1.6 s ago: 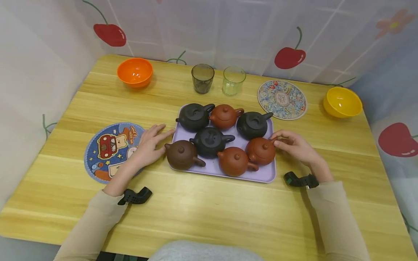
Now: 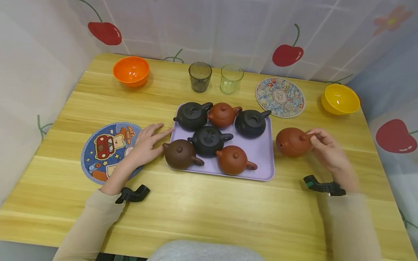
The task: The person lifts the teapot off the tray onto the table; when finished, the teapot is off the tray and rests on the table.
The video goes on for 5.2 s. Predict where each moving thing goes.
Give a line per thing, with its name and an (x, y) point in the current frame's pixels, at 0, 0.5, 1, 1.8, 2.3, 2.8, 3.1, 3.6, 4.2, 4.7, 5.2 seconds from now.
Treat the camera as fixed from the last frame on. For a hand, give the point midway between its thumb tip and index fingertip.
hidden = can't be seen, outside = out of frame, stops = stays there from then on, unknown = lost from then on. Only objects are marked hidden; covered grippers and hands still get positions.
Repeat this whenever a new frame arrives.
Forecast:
red-brown clay teapot: (293, 142) (346, 142) (353, 145) stops
red-brown clay teapot: (233, 160) (233, 160) (233, 160) (233, 160) (233, 160) (233, 160) (233, 160) (234, 160) (293, 138) (318, 139) (319, 140)
right hand: (312, 136) (369, 147) (377, 150) (386, 134) (263, 162) (250, 165) (251, 163) (252, 162) (314, 146) (334, 145) (336, 146)

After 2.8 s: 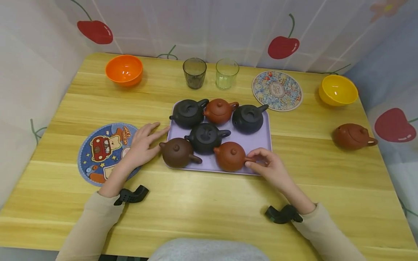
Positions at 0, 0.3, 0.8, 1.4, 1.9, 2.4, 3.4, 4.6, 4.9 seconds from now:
red-brown clay teapot: (231, 157) (231, 156) (232, 156) (291, 132) (315, 133) stops
right hand: (249, 161) (249, 159) (250, 158) (312, 140) (332, 138) (334, 139) (265, 108) (269, 118) (272, 120)

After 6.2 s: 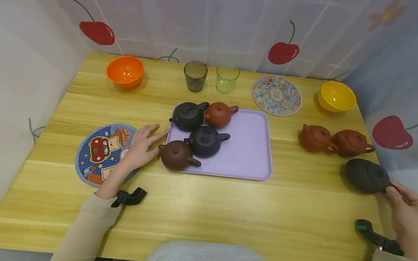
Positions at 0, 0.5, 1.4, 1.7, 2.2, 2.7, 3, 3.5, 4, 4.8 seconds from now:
black clay teapot: (366, 175) (358, 173) stops
red-brown clay teapot: (218, 115) (218, 115) (218, 115) (218, 115) (219, 115) (220, 115) (223, 118) (261, 117) (286, 130) (285, 135)
right hand: (390, 182) (383, 178) (294, 121) (244, 112) (233, 112) (236, 116) (239, 117) (280, 122) (304, 137) (301, 141)

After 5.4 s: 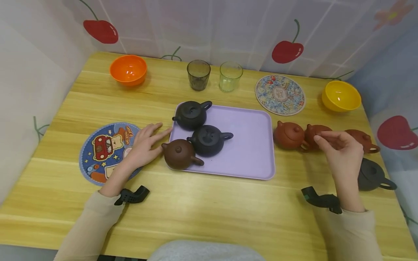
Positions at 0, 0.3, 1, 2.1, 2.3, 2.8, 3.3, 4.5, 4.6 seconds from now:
black clay teapot: (208, 140) (208, 140) (207, 141) (267, 149) (289, 159) (328, 175) (331, 178) (335, 179) (335, 179)
right hand: (318, 135) (263, 138) (222, 136) (290, 151) (313, 164) (350, 184) (354, 188) (318, 157) (281, 154)

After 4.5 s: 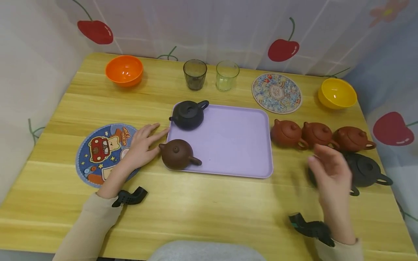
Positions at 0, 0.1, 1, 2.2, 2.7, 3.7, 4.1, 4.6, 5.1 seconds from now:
dark brown clay teapot: (177, 154) (177, 154) (177, 155) (212, 147) (288, 149) (293, 166) (290, 167) stops
right hand: (315, 154) (279, 152) (192, 157) (234, 148) (307, 163) (309, 178) (315, 178) (275, 143) (214, 107)

